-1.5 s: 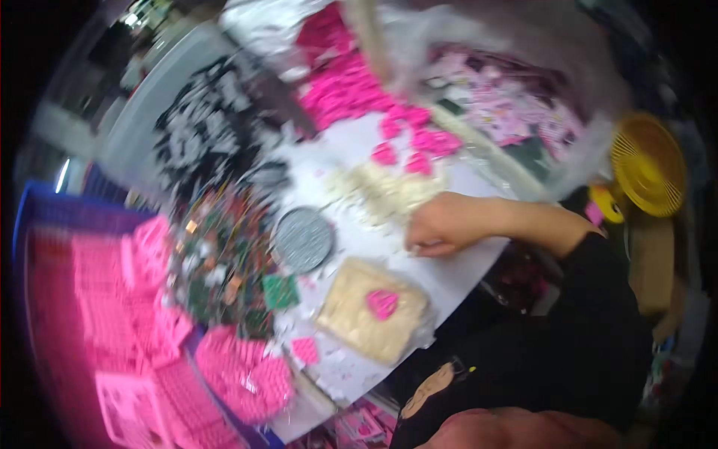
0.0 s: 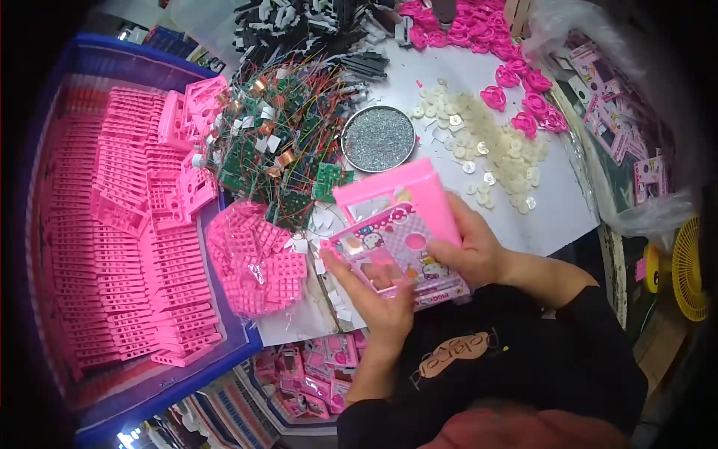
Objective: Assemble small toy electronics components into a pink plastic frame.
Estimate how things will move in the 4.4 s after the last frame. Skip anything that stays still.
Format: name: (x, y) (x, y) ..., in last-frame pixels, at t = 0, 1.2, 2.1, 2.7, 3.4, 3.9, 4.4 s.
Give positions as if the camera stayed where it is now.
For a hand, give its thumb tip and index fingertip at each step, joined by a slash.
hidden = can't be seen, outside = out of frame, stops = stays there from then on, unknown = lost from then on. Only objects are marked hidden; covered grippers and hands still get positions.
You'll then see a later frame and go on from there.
pink plastic toy frame: (395, 219) (390, 247) (397, 234) (377, 229) (376, 232) (415, 241) (419, 235)
Hello Kitty printed face card: (395, 258) (390, 268) (404, 252) (378, 243) hidden hidden hidden
left hand: (397, 270)/(339, 247) (403, 276)/(331, 244) (332, 243)/(345, 237) (347, 265)/(359, 261) (310, 271)/(332, 242) (416, 304)/(411, 264) (439, 294)/(434, 258)
right hand: (427, 249)/(415, 198) (417, 285)/(402, 222) (440, 272)/(414, 231) (430, 275)/(410, 226) (438, 218)/(413, 195) (455, 219)/(424, 189) (484, 159)/(475, 143)

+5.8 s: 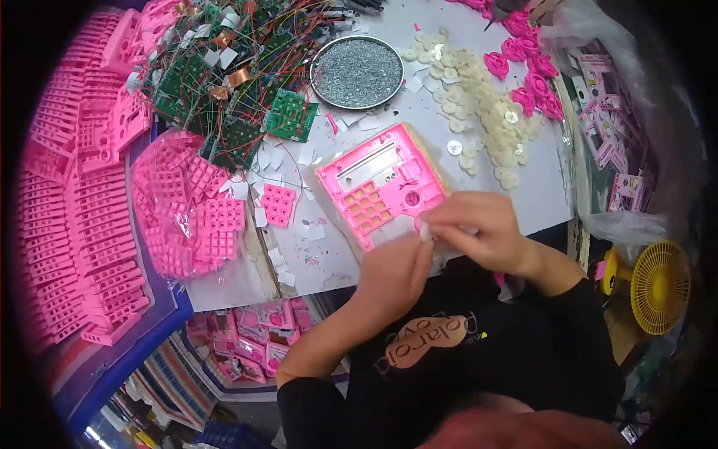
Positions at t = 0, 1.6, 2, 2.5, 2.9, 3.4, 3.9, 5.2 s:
grey electric screwdriver: hidden (507, 38) (597, 178) (592, 173) (609, 176) (531, 169) (537, 82) hidden
small white plastic disc: (426, 232) (414, 199) (414, 199) (414, 199) (414, 199) (414, 199) (414, 199) hidden
pink rubber keypad: (278, 204) (278, 204) (278, 204) (278, 204) (278, 204) (278, 204) (278, 204) (388, 261)
left hand: (423, 250)/(423, 240) (402, 162)/(395, 157) (418, 226)/(417, 219) (413, 219)/(414, 212) (415, 229)/(417, 220) (412, 228)/(412, 209) (329, 217)/(318, 201) (352, 269)/(348, 252)
right hand: (435, 232)/(434, 217) (475, 28)/(453, 11) (496, 243)/(488, 194) (498, 221)/(492, 179) (536, 231)/(513, 189) (411, 203)/(428, 181) (476, 126)/(458, 98) (411, 260)/(403, 246)

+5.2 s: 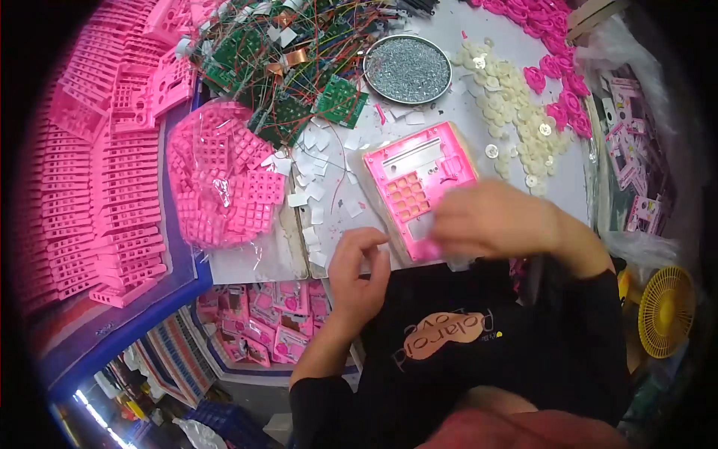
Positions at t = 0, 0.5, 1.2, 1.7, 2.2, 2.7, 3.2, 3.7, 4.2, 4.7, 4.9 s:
pink rubber keypad: (426, 248) (404, 196) (412, 197) stops
square green and brown circuit board: (340, 102) (340, 102) (340, 102) (339, 95) (305, 119) (265, 78) (370, 196) (353, 188) (333, 184) (339, 182) (347, 186)
left hand: (387, 254)/(386, 237) (407, 243)/(410, 224) (266, 116)/(256, 119) (342, 113)/(337, 125) (291, 130)/(291, 133) (250, 115)/(254, 112) (369, 222)/(332, 181) (347, 197)/(349, 171) (319, 196)/(322, 157) (323, 195)/(332, 153) (325, 197)/(340, 159)
right hand: (448, 250)/(442, 236) (417, 198)/(402, 167) (430, 261)/(401, 198) (423, 249)/(400, 207) (405, 205)/(400, 195) (395, 161)/(374, 152) (380, 197)/(345, 167) (447, 134)/(427, 144) (409, 152)/(399, 166) (399, 156)/(398, 170) (386, 161)/(367, 158)

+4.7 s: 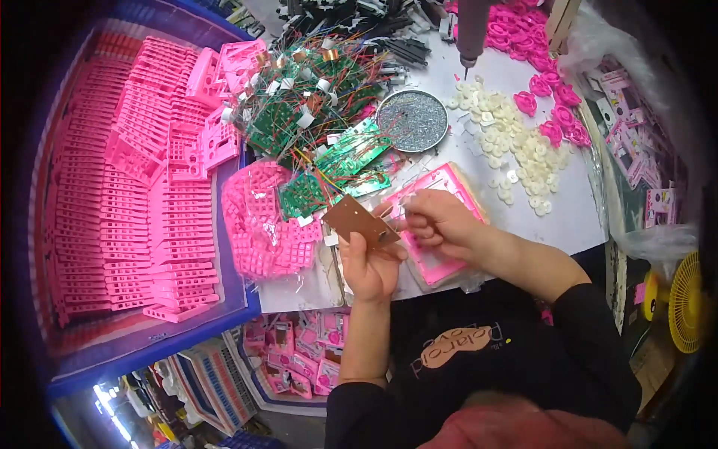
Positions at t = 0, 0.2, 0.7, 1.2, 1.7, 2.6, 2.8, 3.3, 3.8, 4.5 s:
grey electric screwdriver: (472, 27) (472, 27) (472, 27) (472, 27) (472, 27) (472, 27) (472, 27) (472, 27) (485, 87) (492, 193)
square green and brown circuit board: (359, 224) (364, 227) (363, 245) (449, 284) (425, 230) (421, 228) (420, 230) (419, 228) (427, 224) (419, 220)
left hand: (346, 235)/(351, 203) (348, 236)/(357, 207) (359, 253)/(354, 231) (451, 306)/(452, 279) (416, 292)/(411, 275) (424, 140)/(417, 135) (427, 121)/(424, 123) (412, 114)/(404, 122) (433, 245)/(429, 246) (432, 246)/(431, 241)
right hand: (404, 200)/(405, 211) (395, 205)/(382, 204) (569, 231)/(561, 256) (462, 275)/(438, 256) (426, 224)/(422, 209) (448, 255)/(427, 227) (443, 257)/(429, 231) (443, 250)/(428, 226) (462, 41)/(450, 32) (420, 245)/(416, 209)

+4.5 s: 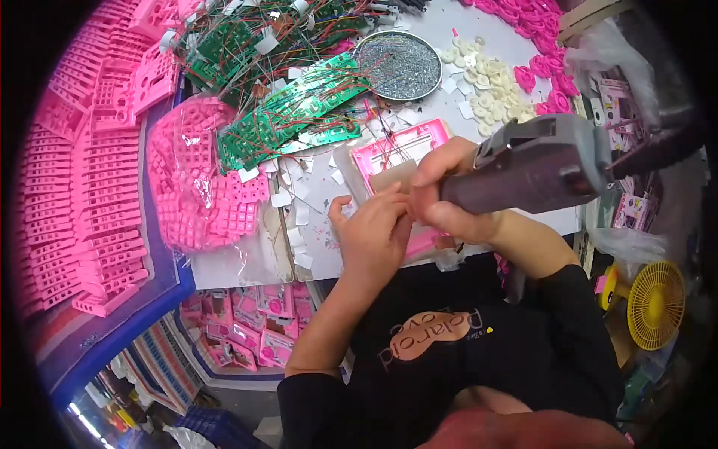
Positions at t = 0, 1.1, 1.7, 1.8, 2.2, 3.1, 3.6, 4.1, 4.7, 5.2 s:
grey electric screwdriver: (527, 171) (594, 88) (597, 83) (588, 75) (610, 143) (487, 127) (450, 142) (540, 170) (560, 152) (517, 216)
left hand: (406, 214)/(406, 208) (428, 167)/(415, 165) (409, 49)/(396, 51) (409, 46)/(394, 50) (416, 178)/(417, 174) (363, 212)/(350, 230) (374, 213)/(367, 211) (400, 219)/(393, 212) (412, 241)/(411, 238) (407, 253)/(407, 246)
right hand: (415, 220)/(414, 172) (504, 101)/(486, 55) (519, 90)/(503, 54) (503, 87)/(491, 53) (530, 164)/(518, 110) (374, 177)/(384, 148) (354, 202)/(361, 168) (420, 221)/(419, 179) (451, 199)/(447, 158) (410, 243)/(417, 221)

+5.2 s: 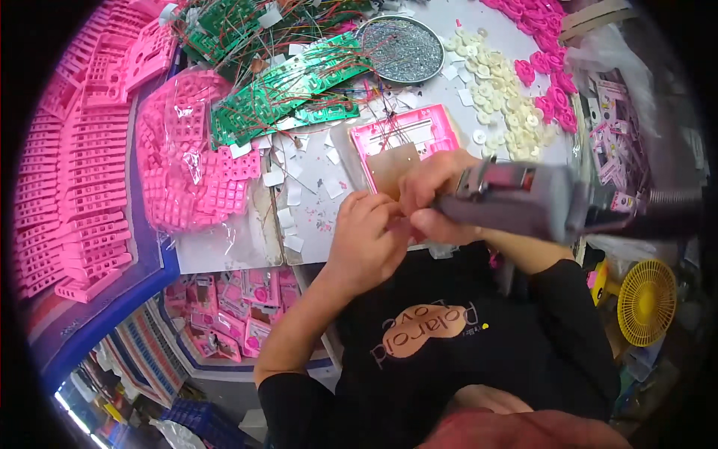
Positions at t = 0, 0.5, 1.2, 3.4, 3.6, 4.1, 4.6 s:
grey electric screwdriver: (516, 200) (572, 63) stops
small copper contact strip: (441, 227) (441, 227) (411, 205) (410, 200) (407, 215) (405, 208) (399, 213)
left hand: (401, 237)/(402, 230) (360, 246)/(362, 234) (401, 215)/(399, 211) (398, 208)/(397, 205) (398, 202)/(401, 195) (398, 213)/(400, 208) (372, 241)/(369, 235)
right hand: (409, 223)/(416, 201) (432, 212)/(408, 181) (418, 203)/(406, 194) (422, 212)/(418, 199) (419, 225)/(416, 215) (420, 224)/(410, 216) (417, 227)/(408, 210)

